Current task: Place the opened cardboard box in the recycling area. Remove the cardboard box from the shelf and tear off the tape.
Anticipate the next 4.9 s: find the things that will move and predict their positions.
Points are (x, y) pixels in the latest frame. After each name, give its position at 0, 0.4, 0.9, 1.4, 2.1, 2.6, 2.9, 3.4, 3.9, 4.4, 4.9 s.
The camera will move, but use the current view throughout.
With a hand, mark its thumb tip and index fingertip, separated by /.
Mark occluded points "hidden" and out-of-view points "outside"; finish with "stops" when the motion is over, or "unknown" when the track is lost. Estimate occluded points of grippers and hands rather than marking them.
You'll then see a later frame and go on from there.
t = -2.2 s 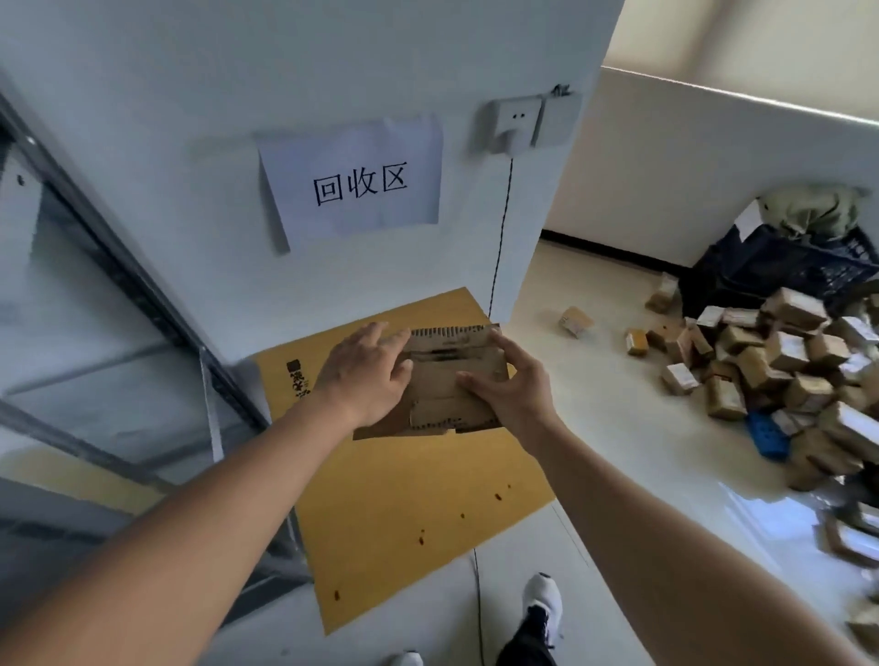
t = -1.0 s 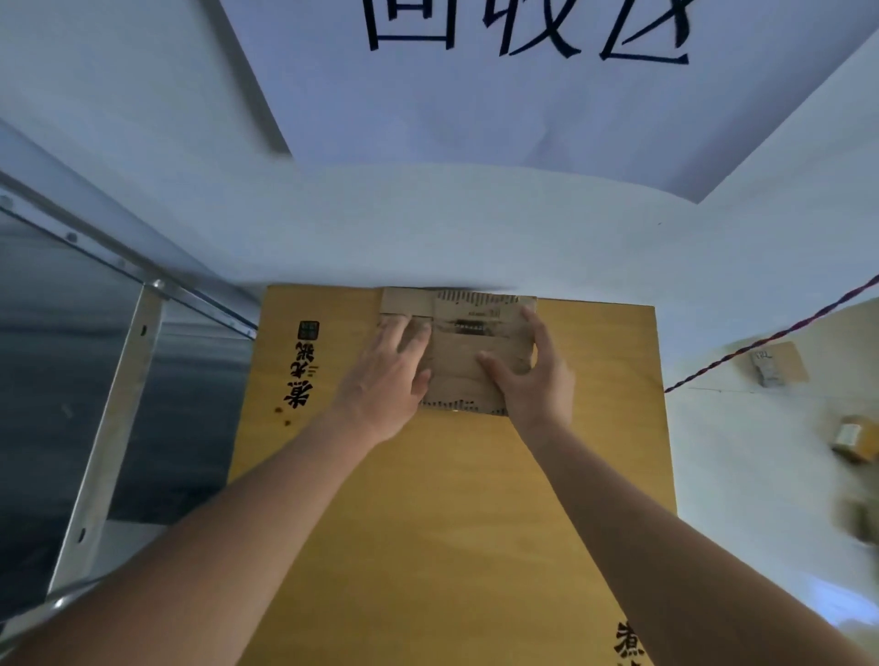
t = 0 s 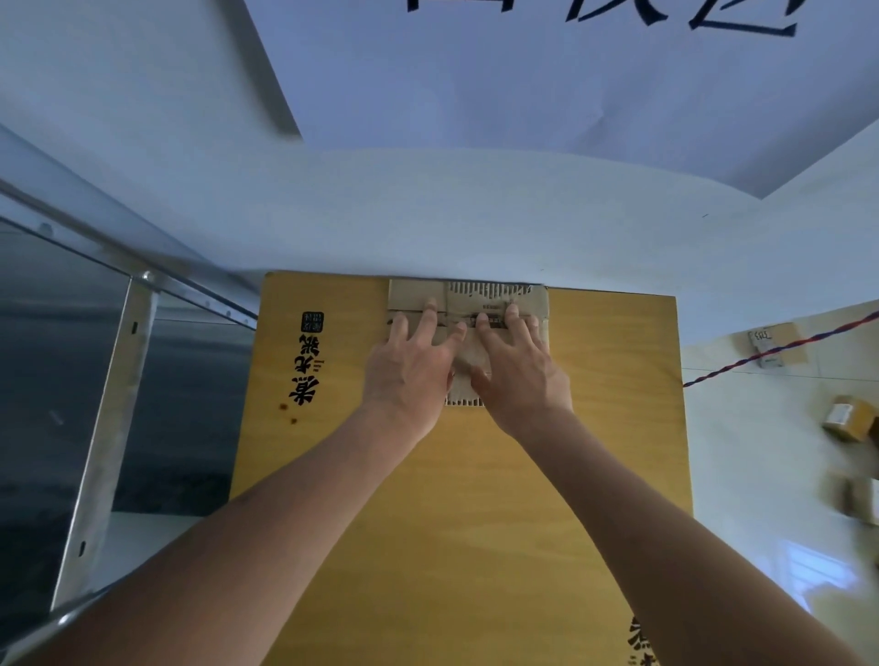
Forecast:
flattened cardboard box: (467, 343) (465, 341) (433, 360) stops
left hand: (454, 364)/(464, 313) (442, 361)/(450, 318) (390, 398)/(406, 306) unknown
right hand: (469, 366)/(483, 308) (478, 361)/(493, 316) (432, 426)/(455, 337) unknown

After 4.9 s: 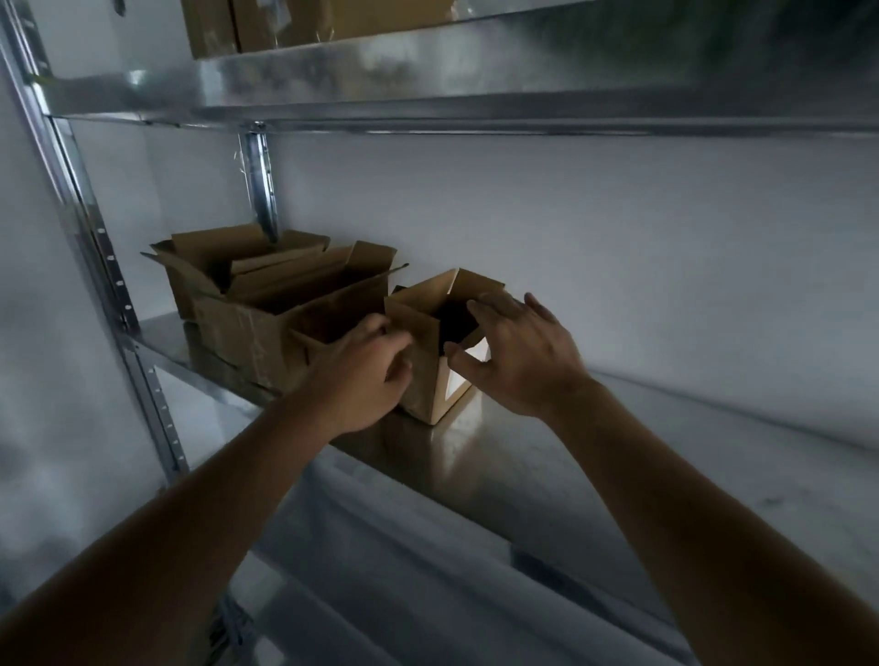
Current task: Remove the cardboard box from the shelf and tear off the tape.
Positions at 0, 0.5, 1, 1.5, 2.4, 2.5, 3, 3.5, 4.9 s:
small cardboard box with white label: (439, 350) (453, 345) (501, 341) (552, 333) (650, 454) (652, 462) (663, 477) (657, 480) (670, 488)
left hand: (410, 362)/(414, 341) (402, 344)/(413, 319) (454, 332)/(451, 297) (507, 290)/(512, 261) (646, 449)/(691, 381) (653, 466)/(702, 399) (677, 488)/(702, 412) (706, 427)/(687, 430) (729, 437)/(763, 462)
right hand: (449, 347)/(471, 309) (447, 332)/(443, 297) (534, 322)/(537, 276) (560, 364)/(598, 326) (800, 443)/(762, 457) (798, 454)/(760, 474) (785, 452)/(734, 455) (747, 507)/(752, 474) (757, 455)/(776, 433)

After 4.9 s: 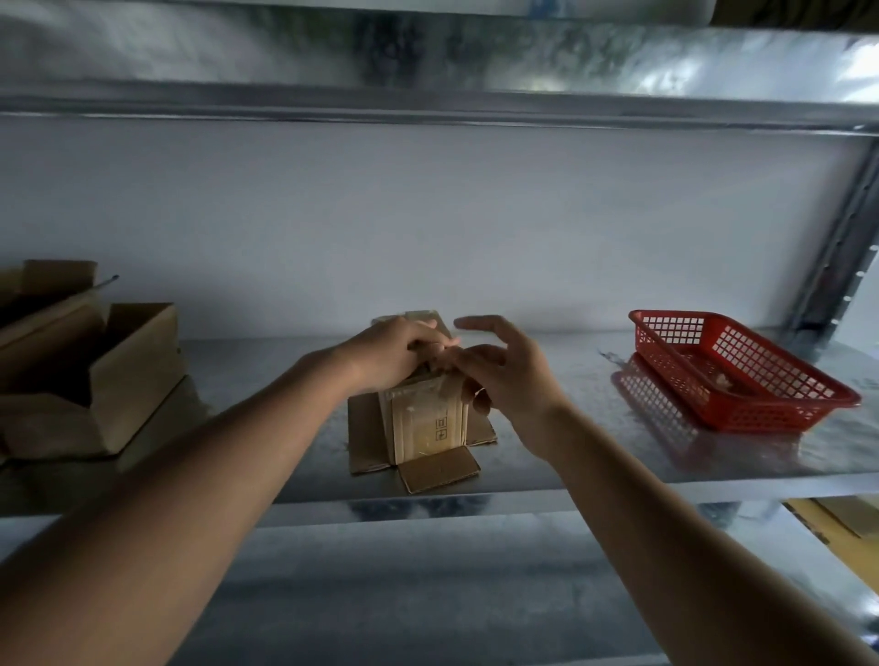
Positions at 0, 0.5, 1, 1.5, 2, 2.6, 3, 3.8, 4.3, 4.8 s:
small cardboard box with white label: (422, 400) (421, 406) (424, 408) (417, 407) (414, 408) (408, 404) (404, 398) (402, 396) (404, 396) (407, 387)
left hand: (440, 347)/(460, 356) (436, 344)/(452, 366) (442, 340)/(460, 352) (437, 339)/(455, 340) (444, 353)/(468, 351) (439, 338)/(459, 340) (427, 359)/(454, 347) (437, 353)/(454, 339) (436, 368)/(458, 339) (437, 355)/(459, 324)
right hand: (448, 350)/(456, 333) (460, 358)/(442, 347) (456, 358)/(462, 367) (441, 354)/(442, 369) (482, 359)/(475, 358) (466, 368)/(460, 382) (487, 365)/(489, 356) (456, 370)/(450, 368) (459, 355)/(459, 355) (468, 355)/(457, 358)

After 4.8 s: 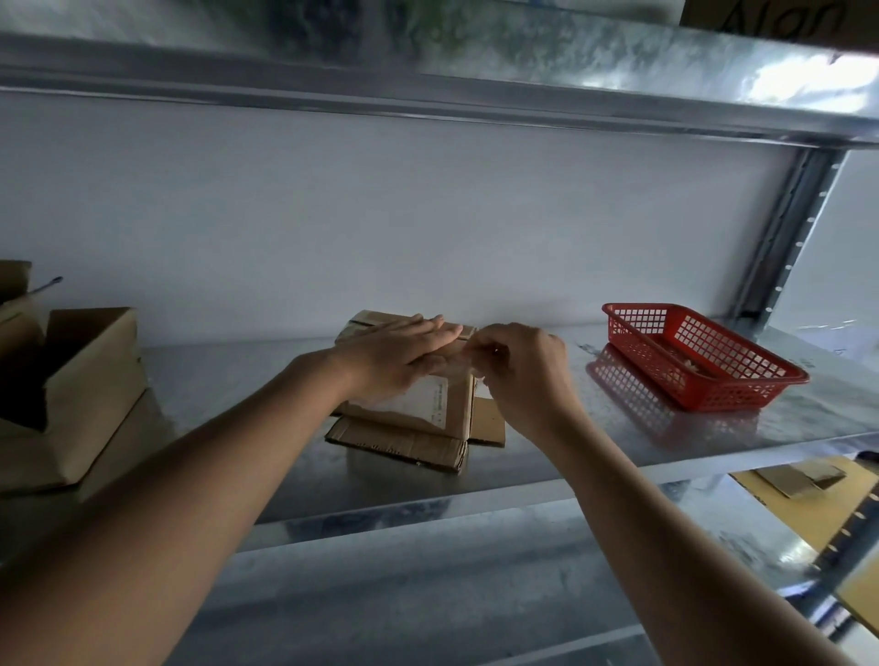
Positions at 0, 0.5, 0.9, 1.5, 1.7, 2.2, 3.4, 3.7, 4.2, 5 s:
small cardboard box with white label: (412, 387) (416, 383) (414, 382) (419, 380) (438, 378) (509, 373) (599, 360) (604, 367) (556, 372) (541, 381)
left hand: (441, 354)/(459, 321) (451, 357)/(464, 321) (442, 364)/(463, 319) (448, 365)/(468, 318) (466, 360)/(481, 317) (535, 354)/(543, 311) (632, 344)/(630, 306) (642, 344)/(633, 314) (566, 326)/(582, 323) (552, 329)/(545, 318)
right hand: (476, 352)/(466, 355) (473, 341)/(476, 349) (475, 352)/(472, 356) (487, 331)/(472, 318) (498, 322)/(501, 325) (577, 318)/(589, 317) (695, 340)/(689, 329) (662, 331)/(651, 321) (602, 334)/(588, 322) (583, 388)/(580, 345)

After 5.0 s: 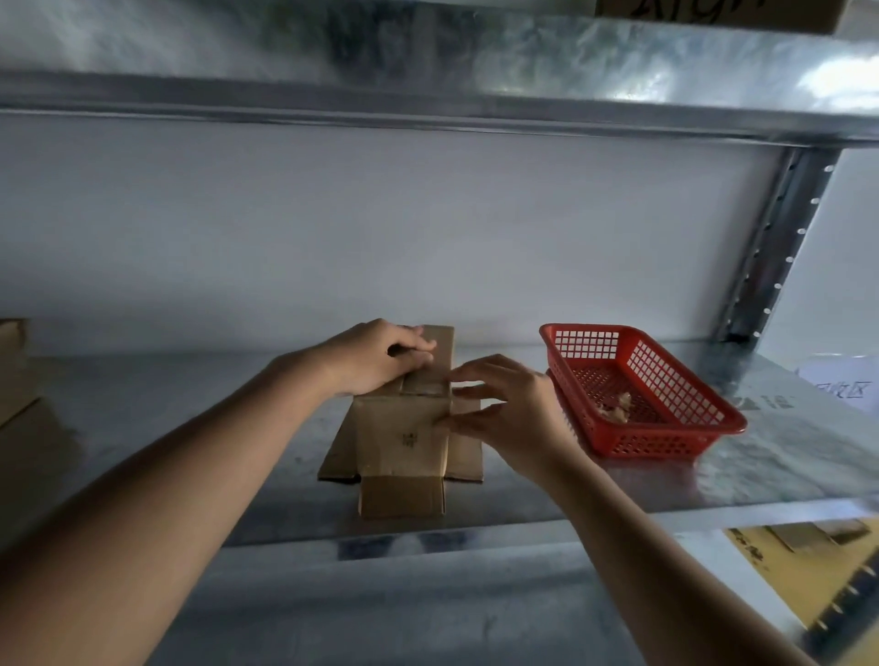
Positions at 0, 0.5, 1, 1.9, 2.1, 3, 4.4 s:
small cardboard box with white label: (404, 416) (405, 421) (427, 414) (429, 412) (429, 412) (421, 414) (421, 411)
left hand: (430, 357)/(436, 342) (429, 357)/(435, 343) (445, 343)/(445, 350) (433, 348)/(443, 336) (432, 348)/(444, 336) (446, 360)/(466, 359) (444, 359)/(467, 357)
right hand: (437, 429)/(443, 378) (464, 394)/(458, 398) (468, 381)/(477, 365) (486, 399)/(462, 395) (472, 379)/(457, 376) (493, 375)/(475, 381) (466, 377)/(471, 383)

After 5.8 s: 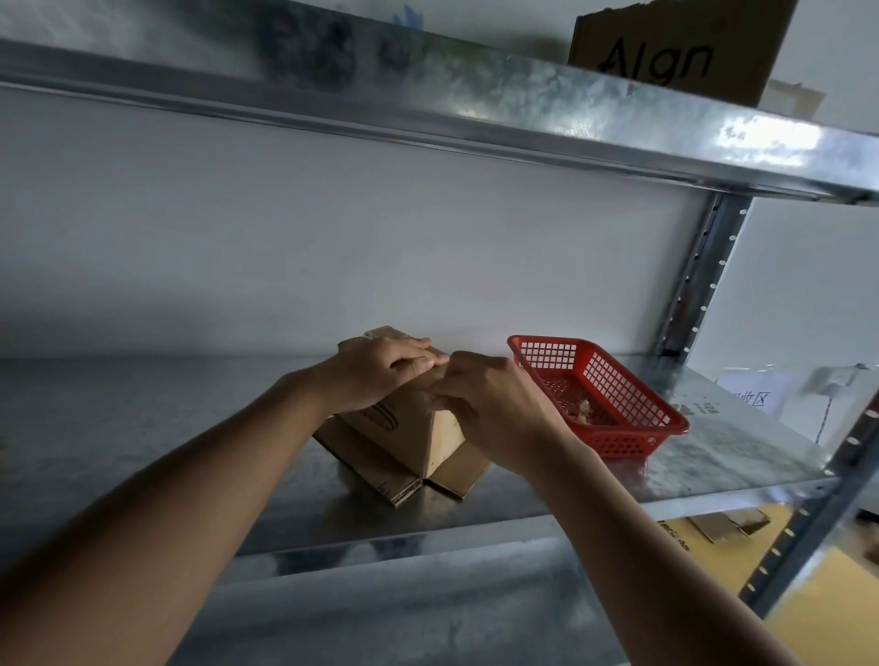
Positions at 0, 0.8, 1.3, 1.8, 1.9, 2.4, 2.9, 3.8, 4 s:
small cardboard box with white label: (405, 413) (426, 402) (443, 402) stops
strip of clear tape: hidden (506, 353) (581, 376) (569, 400) (567, 403) (573, 399) (564, 403) (564, 390) (567, 389)
left hand: (430, 361)/(447, 359) (475, 362)/(468, 348) (491, 382)/(491, 352) (490, 398)/(490, 357) (491, 396)/(493, 358) (489, 397)/(491, 355) (490, 395)/(490, 353) (498, 400)/(492, 354) (499, 400)/(491, 355)
right hand: (438, 392)/(419, 389) (524, 347)/(527, 331) (591, 371)/(582, 381) (572, 395)/(571, 396) (573, 394)/(573, 399) (568, 398)/(573, 387) (569, 400)/(565, 399) (564, 393)/(557, 383) (569, 385)/(566, 378)

